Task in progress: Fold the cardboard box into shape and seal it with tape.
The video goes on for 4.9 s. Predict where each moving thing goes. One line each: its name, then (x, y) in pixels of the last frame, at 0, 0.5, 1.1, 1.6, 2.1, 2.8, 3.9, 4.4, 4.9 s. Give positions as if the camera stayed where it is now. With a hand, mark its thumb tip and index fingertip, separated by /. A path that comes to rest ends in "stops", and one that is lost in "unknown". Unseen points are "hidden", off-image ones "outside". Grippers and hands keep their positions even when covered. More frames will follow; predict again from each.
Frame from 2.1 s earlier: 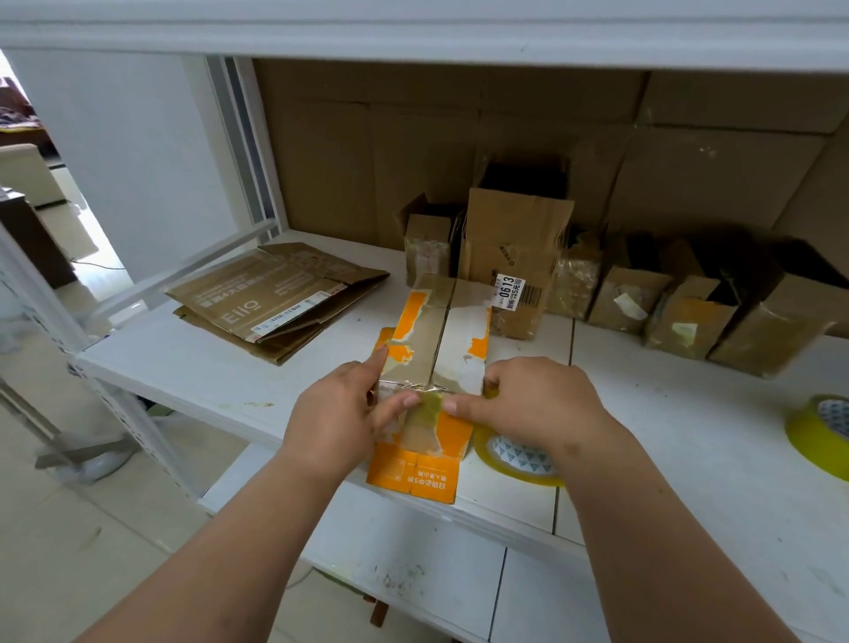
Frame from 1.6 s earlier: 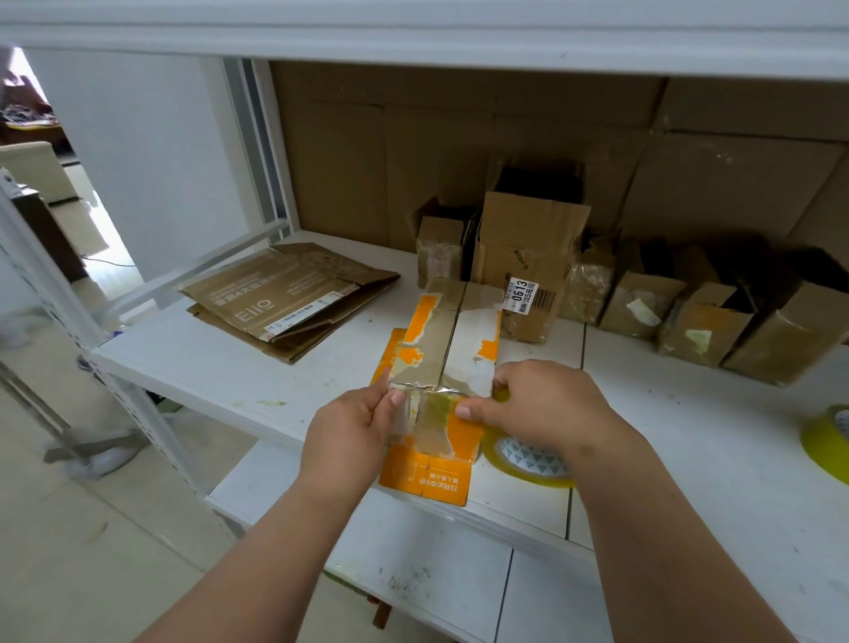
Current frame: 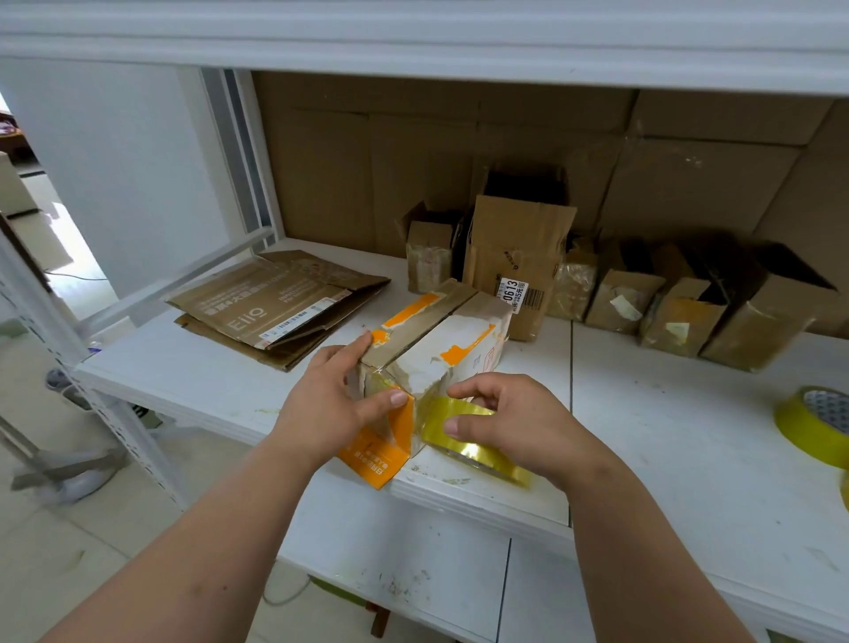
orange and white cardboard box: (427, 358) (424, 356) (420, 356) (454, 349) (463, 340) (469, 335) stops
yellowish packing tape roll: (468, 437) (455, 441) (422, 457) (442, 438) (425, 430) (430, 446) stops
small green utility knife: hidden hidden (547, 424) (547, 424) (547, 424) (547, 424) (524, 386) (427, 371) (417, 371)
left hand: (403, 391)/(365, 326) (417, 401)/(357, 322) (377, 395)/(360, 314) (414, 379)/(390, 305) (406, 354)/(415, 324) (402, 350)/(386, 360) (408, 385)/(412, 398) (410, 382)/(411, 397) (404, 380)/(412, 392)
right hand: (442, 424)/(441, 389) (447, 439)/(437, 390) (433, 442)/(424, 400) (443, 415)/(443, 383) (428, 428)/(431, 382) (437, 420)/(440, 380) (533, 398)/(524, 388) (445, 362)/(453, 388) (431, 365)/(441, 382)

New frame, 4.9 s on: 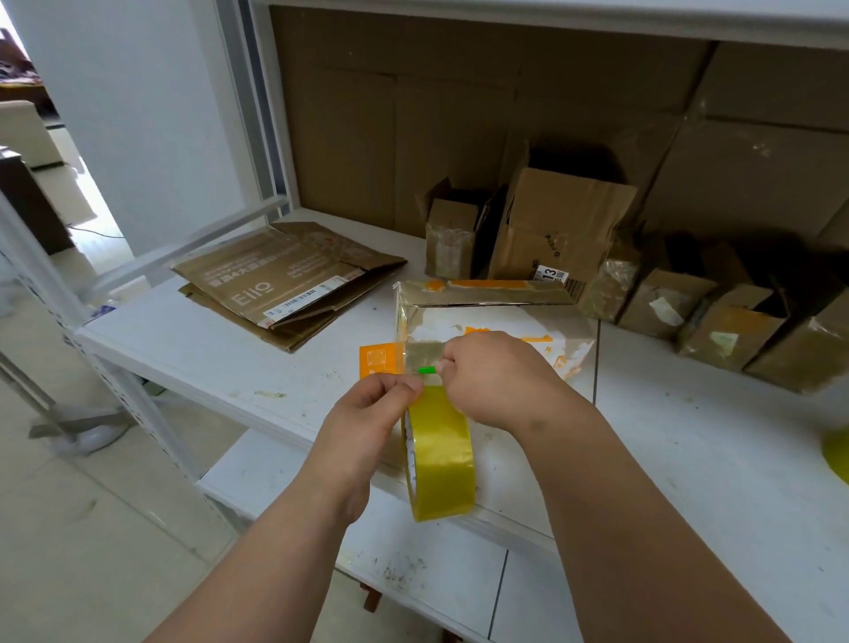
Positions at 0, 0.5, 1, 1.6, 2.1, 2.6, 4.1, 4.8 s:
orange and white cardboard box: (488, 326) (488, 326) (488, 326) (491, 333) (488, 333) (486, 334) (480, 332) (467, 329)
yellowish packing tape roll: (439, 452) (436, 452) (436, 453) (435, 450) (428, 447) (431, 444) (443, 442) (546, 419)
small green utility knife: (428, 370) (497, 384) (518, 391) (544, 401) stops
left hand: (414, 377)/(422, 391) (410, 383)/(413, 390) (414, 382)/(421, 389) (427, 340)/(425, 291) (428, 356)/(430, 313) (414, 373)/(426, 316) (391, 335)/(404, 306) (403, 338)/(383, 280)
right hand: (444, 362)/(454, 382) (516, 382)/(509, 399) (455, 356)/(454, 387) (432, 377)/(439, 382) (458, 383)/(459, 386) (456, 383)/(453, 380) (451, 376)/(453, 373) (569, 356)/(567, 361)

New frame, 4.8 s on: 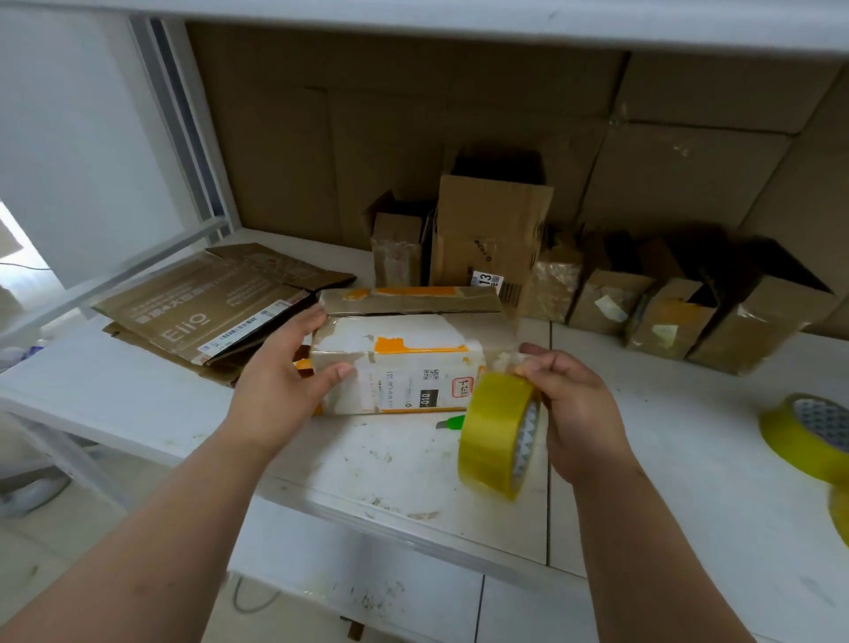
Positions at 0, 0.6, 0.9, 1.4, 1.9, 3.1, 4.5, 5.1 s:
orange and white cardboard box: (411, 350) (368, 364) (369, 361) (378, 382) (360, 390) (357, 399) stops
yellowish packing tape roll: (499, 434) (469, 493) (465, 495) (501, 498) (466, 505) (490, 528) (528, 404) (511, 431)
left hand: (349, 364)/(322, 304) (328, 311)/(264, 295) (437, 403)/(380, 327) (356, 406)/(385, 335) (319, 364)/(342, 332) (445, 413)/(423, 445) (208, 392)/(212, 405) (270, 427)/(271, 446)
right hand: (517, 367)/(514, 373) (463, 405)/(460, 411) (473, 409)/(467, 418) (493, 412)/(494, 418) (456, 417)/(463, 425) (539, 435)/(519, 408) (496, 357)/(487, 354) (466, 384)/(471, 391)

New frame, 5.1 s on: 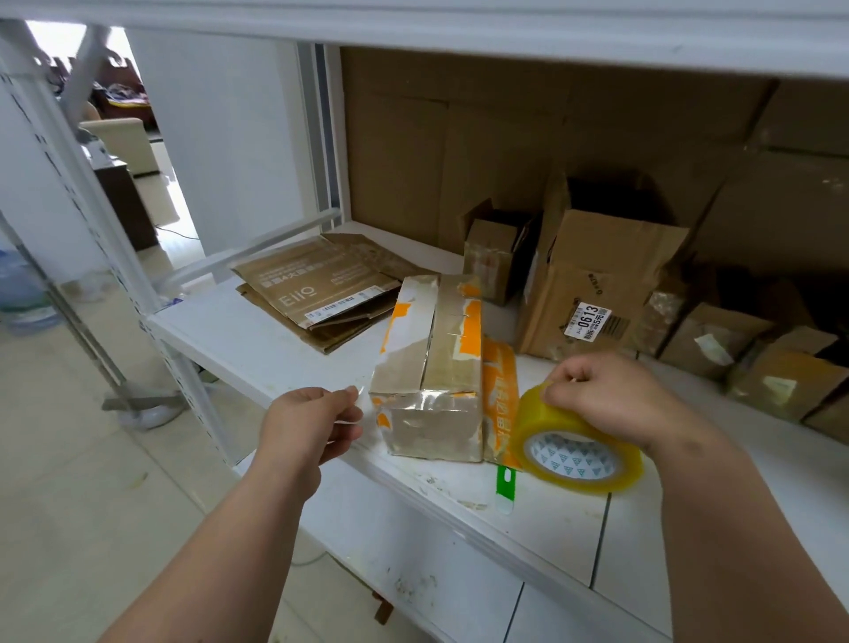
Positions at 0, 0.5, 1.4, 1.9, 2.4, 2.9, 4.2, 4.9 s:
orange and white cardboard box: (435, 369) (435, 369) (434, 369) (436, 371) (432, 374) (434, 369) (421, 319) (417, 322)
yellowish packing tape roll: (576, 444) (547, 460) (544, 463) (541, 463) (525, 463) (531, 458) (424, 416) (411, 434)
left hand: (353, 391)/(351, 407) (366, 398)/(363, 389) (392, 398)/(399, 382) (396, 393)/(397, 376) (413, 398)/(390, 385) (390, 392)/(398, 388) (396, 355)/(365, 298) (384, 329)/(343, 273)
right hand: (537, 390)/(541, 397) (480, 394)/(527, 411) (478, 398)/(491, 408) (472, 384)/(502, 424) (459, 398)/(499, 423) (480, 390)/(506, 422) (419, 388)/(436, 372) (432, 383)/(416, 393)

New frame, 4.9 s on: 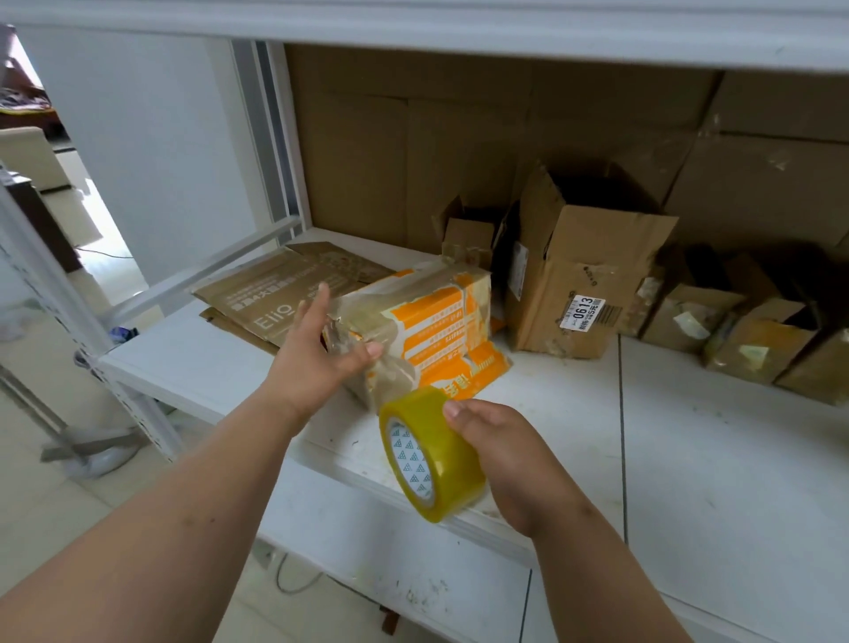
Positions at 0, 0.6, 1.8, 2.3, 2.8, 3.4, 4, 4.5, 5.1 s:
small green utility knife: (528, 490) (528, 490) (411, 370) (409, 367) (459, 385) hidden hidden hidden hidden
left hand: (385, 345)/(328, 289) (396, 390)/(400, 402) (391, 390)/(402, 397) (386, 390)/(391, 401) (385, 385)/(393, 397) (334, 349)/(302, 337) (379, 377)/(377, 327) (366, 364)/(385, 321) (385, 361)/(383, 311)
right hand: (446, 397)/(428, 409) (497, 404)/(483, 420) (419, 366)/(389, 362) (426, 368)/(394, 367) (467, 386)/(449, 363) (394, 381)/(395, 385) (419, 379)/(418, 389) (398, 380)/(400, 384) (416, 367)/(415, 373)

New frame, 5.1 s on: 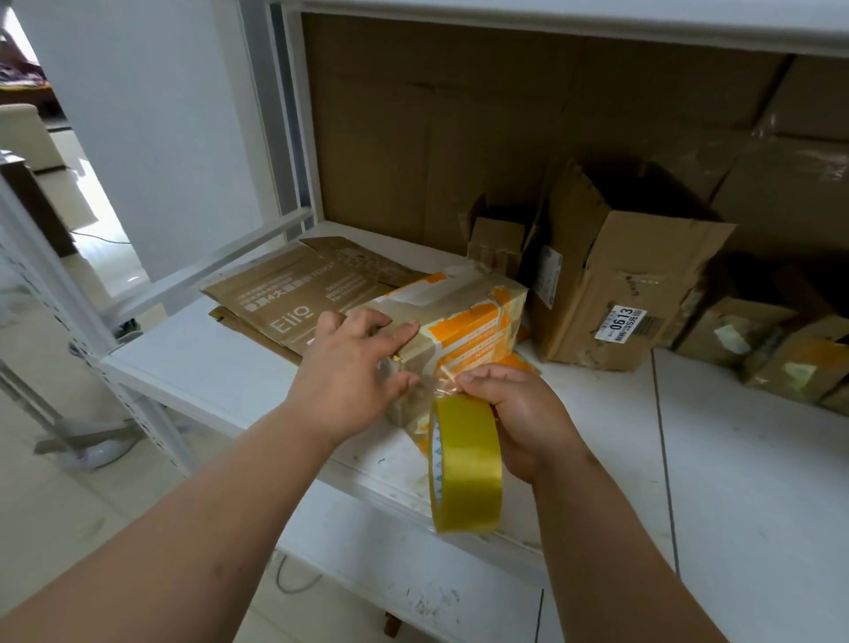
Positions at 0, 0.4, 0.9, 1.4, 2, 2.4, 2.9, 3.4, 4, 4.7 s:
orange and white cardboard box: (444, 338) (435, 326) (435, 326) (435, 326) (435, 326) (450, 347) (442, 344) (404, 264) (433, 299) (662, 360)
yellowish packing tape roll: (466, 464) (494, 462) (500, 472) (503, 476) (598, 462) (650, 441) (644, 473) stops
small green utility knife: hidden hidden hidden hidden (560, 424) (560, 424) (496, 399) hidden hidden hidden
left hand: (417, 374)/(415, 319) (482, 364)/(475, 337) (524, 398)/(518, 393) (522, 395)/(531, 404) (564, 389)/(569, 374) (463, 350)/(438, 312) (434, 350)/(395, 298) (374, 272)/(332, 217) (346, 328)/(376, 363) (632, 398)/(640, 426)
right hand: (453, 383)/(453, 389) (485, 376)/(484, 385) (525, 390)/(514, 409) (547, 389)/(546, 403) (612, 434)/(620, 367) (607, 448)/(607, 406) (470, 394)/(480, 348) (444, 378)/(468, 333) (473, 336)/(452, 320) (725, 552)/(762, 416)

